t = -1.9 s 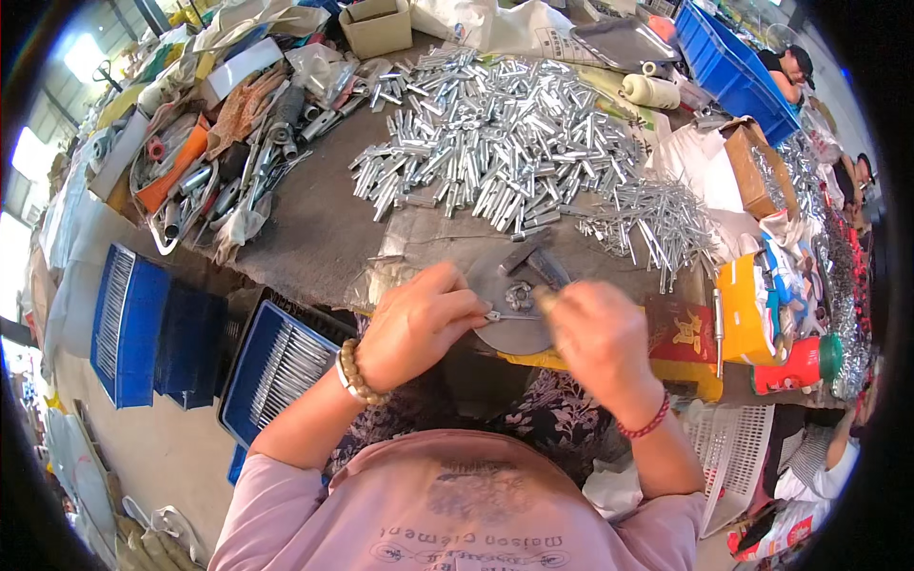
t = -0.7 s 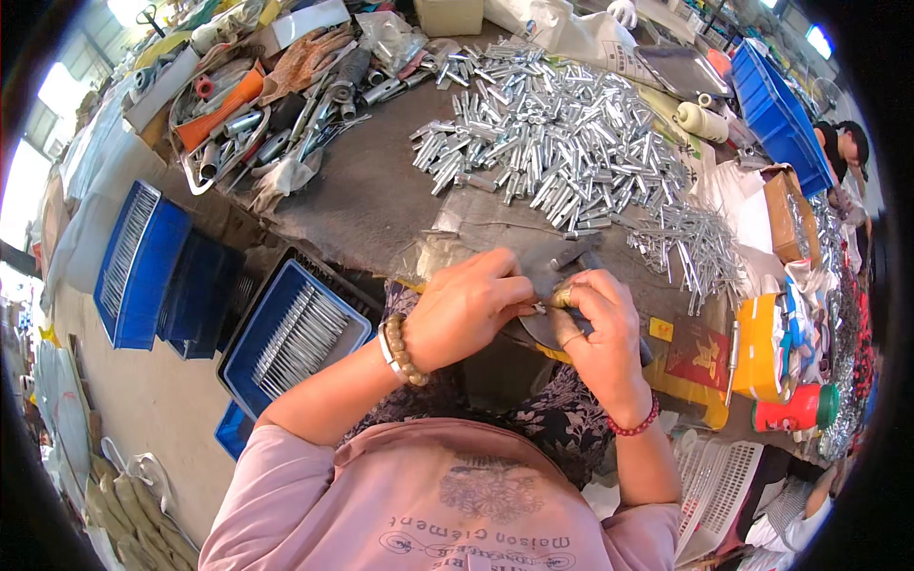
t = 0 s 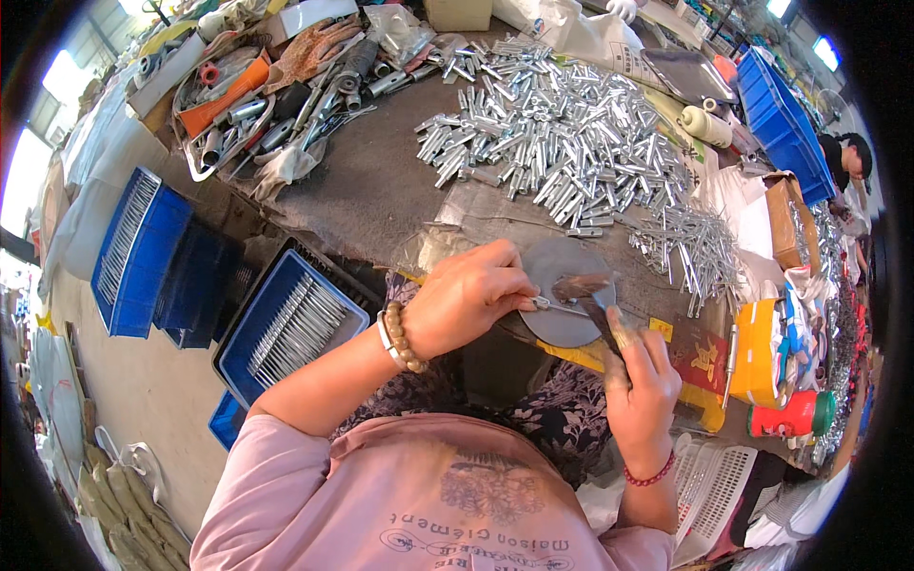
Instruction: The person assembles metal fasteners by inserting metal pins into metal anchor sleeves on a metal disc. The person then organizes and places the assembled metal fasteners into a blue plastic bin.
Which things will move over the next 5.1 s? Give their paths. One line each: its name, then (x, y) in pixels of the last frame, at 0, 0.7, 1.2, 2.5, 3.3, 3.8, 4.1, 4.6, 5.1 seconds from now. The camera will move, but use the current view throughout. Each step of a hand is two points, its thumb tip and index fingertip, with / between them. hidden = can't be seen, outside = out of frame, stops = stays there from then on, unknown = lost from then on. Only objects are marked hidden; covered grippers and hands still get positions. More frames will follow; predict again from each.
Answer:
hammer with dark handle: (596, 310) (601, 280) (616, 297) stops
metal sleeve with hinged pin: (541, 303) (540, 308) (531, 318) hidden hidden hidden hidden hidden hidden
metal anchor sleeve: hidden hidden hidden hidden hidden hidden (440, 165) (534, 287) (536, 289)
left hand: (523, 306)/(528, 292) (519, 312)/(528, 296) (509, 323)/(526, 288) (260, 380)/(256, 375) (229, 278)/(223, 283) (458, 177)/(452, 150) (438, 188)/(440, 159) (522, 292)/(540, 272) (527, 298)/(533, 281)
right hand: (616, 360)/(611, 311) (617, 329)/(622, 300) (535, 389)/(541, 370) (499, 372)/(494, 355) (511, 376)/(505, 360) (522, 401)/(513, 379) (552, 407)/(550, 381) (669, 251)/(676, 225) (678, 275)/(676, 265)

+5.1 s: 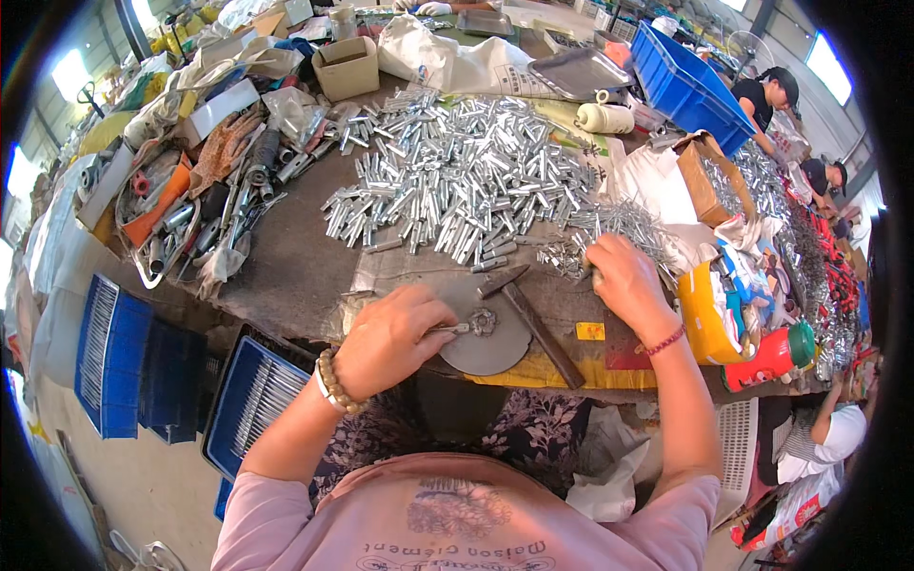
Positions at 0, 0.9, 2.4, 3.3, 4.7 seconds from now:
right hand: (601, 272)/(595, 264) (604, 276)/(609, 268) (522, 333)/(516, 326) (578, 289)/(582, 280) (476, 354)/(453, 312)

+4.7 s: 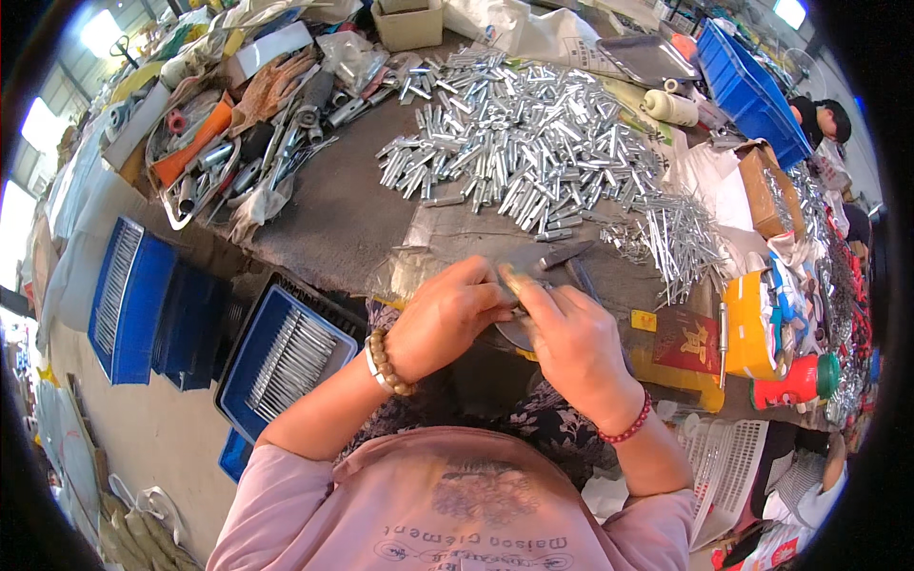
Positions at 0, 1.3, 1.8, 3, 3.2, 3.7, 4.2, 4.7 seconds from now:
hammer with dark handle: (576, 271) (555, 322) (577, 293) stops
metal anchor sleeve: (517, 310) (512, 311) (513, 319) (277, 342) (245, 385) hidden hidden hidden
left hand: (503, 317)/(507, 304) (504, 321)/(509, 305) (497, 324)/(510, 307) (288, 350)/(273, 337) (253, 388)/(240, 382) (258, 396)/(250, 395) (250, 273)/(246, 272) (449, 203)/(443, 193)
right hand: (531, 328)/(515, 280) (578, 357)/(566, 316) (567, 347)/(568, 333) (507, 379)/(504, 345) (507, 375)/(503, 346) (506, 381)/(502, 362) (490, 400)/(476, 382) (545, 408)/(542, 384)

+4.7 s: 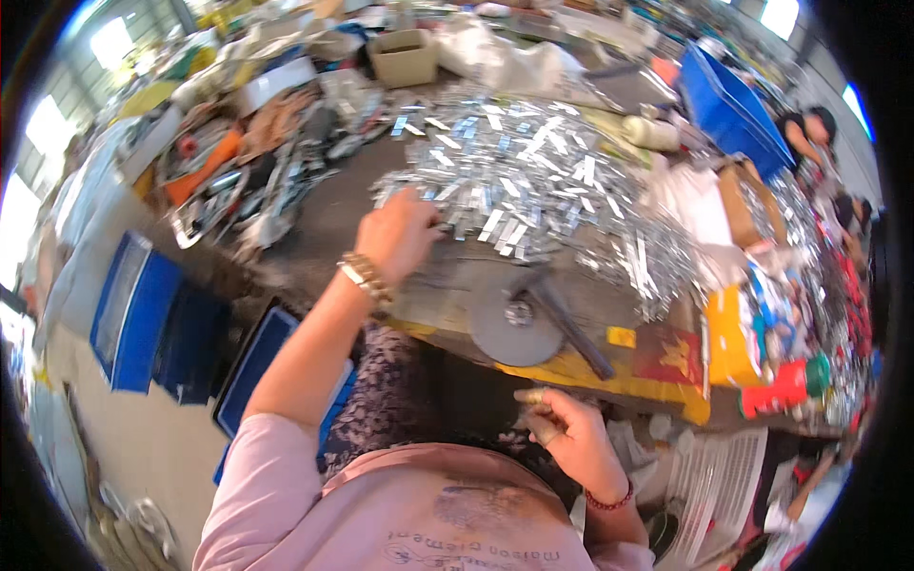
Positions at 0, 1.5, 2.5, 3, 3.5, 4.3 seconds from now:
thin metal pin: hidden (517, 335) (513, 339) (534, 344) stops
left hand: (437, 233)/(431, 224) (477, 338)/(482, 320) stops
right hand: (527, 422)/(524, 399) (546, 357)/(537, 342) (541, 350)/(537, 344) (592, 273)/(594, 264) (602, 274)/(602, 263) (603, 290)/(599, 281)

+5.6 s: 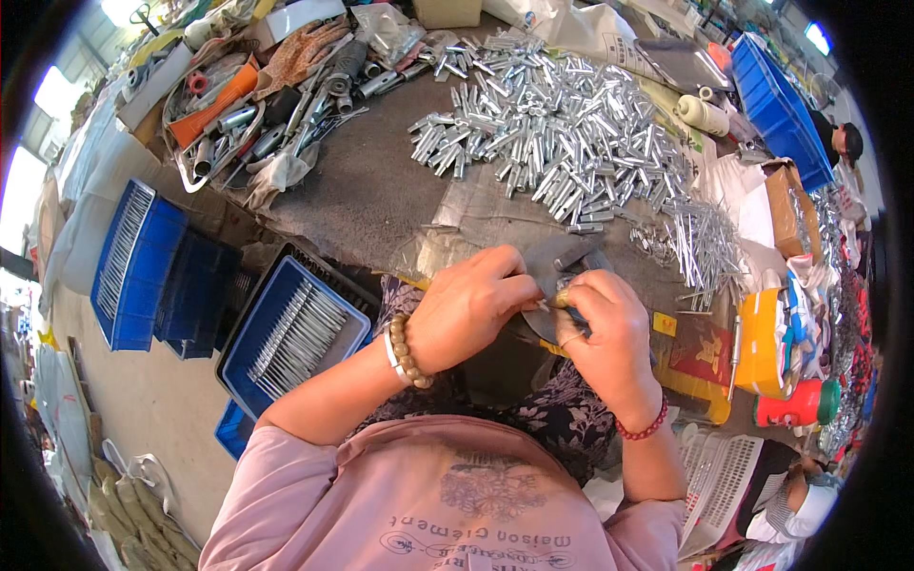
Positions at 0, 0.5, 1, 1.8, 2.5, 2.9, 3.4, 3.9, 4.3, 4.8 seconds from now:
hammer with dark handle: (588, 260) (608, 291) (585, 311) (610, 295) stops
metal anchor sleeve: (543, 304) (540, 303) (537, 300) (534, 305) (470, 288) (252, 357) hidden hidden hidden hidden
thin metal pin: hidden (576, 317) (565, 311) (541, 354) (471, 350) hidden hidden hidden hidden hidden
left hand: (524, 309)/(529, 296) (521, 307)/(528, 293) (520, 304)/(531, 288) (516, 313)/(534, 283) (462, 316)/(444, 267) (258, 366)/(249, 359) (264, 366)/(255, 361) (234, 268)/(235, 272) (489, 190)/(480, 173) (489, 208)/(489, 181)
right hand: (561, 316)/(565, 302) (624, 330)/(625, 285) (604, 364)/(595, 323) (540, 389)/(544, 373) (521, 387)/(520, 348) (522, 366)/(518, 340) (521, 370)/(517, 347) (519, 385)/(508, 362) (524, 383)/(517, 362) (578, 390)/(574, 361)

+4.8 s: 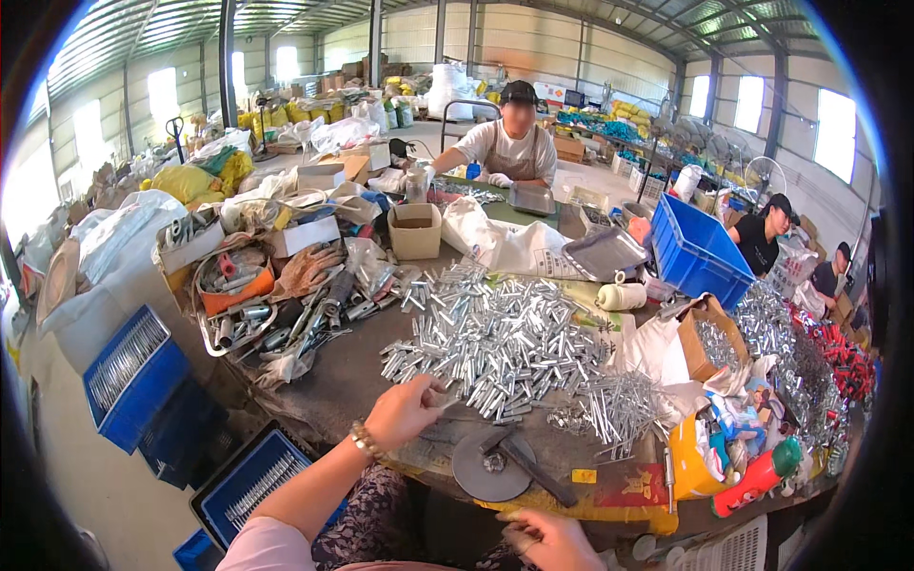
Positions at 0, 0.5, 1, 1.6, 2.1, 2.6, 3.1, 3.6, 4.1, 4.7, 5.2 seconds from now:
metal anchor sleeve: (446, 403) (455, 433) (466, 469) (468, 472) (472, 474) stops
thin metal pin: hidden hidden (606, 463) (526, 475) (495, 478) (490, 479) (501, 482) (507, 483) hidden hidden (506, 480)
left hand: (437, 411)/(438, 391) (450, 473)/(464, 460) (459, 475)/(465, 463) (465, 479)/(466, 468) stops
right hand: (512, 532)/(506, 512) (598, 471)/(600, 475) (616, 476)/(615, 466) (521, 482)/(524, 469) (521, 492)/(515, 482) (514, 491)/(510, 483) (546, 463)/(545, 458) (562, 428)/(564, 421) (501, 480)/(500, 471) (510, 482)/(506, 464) (547, 502)/(534, 472)

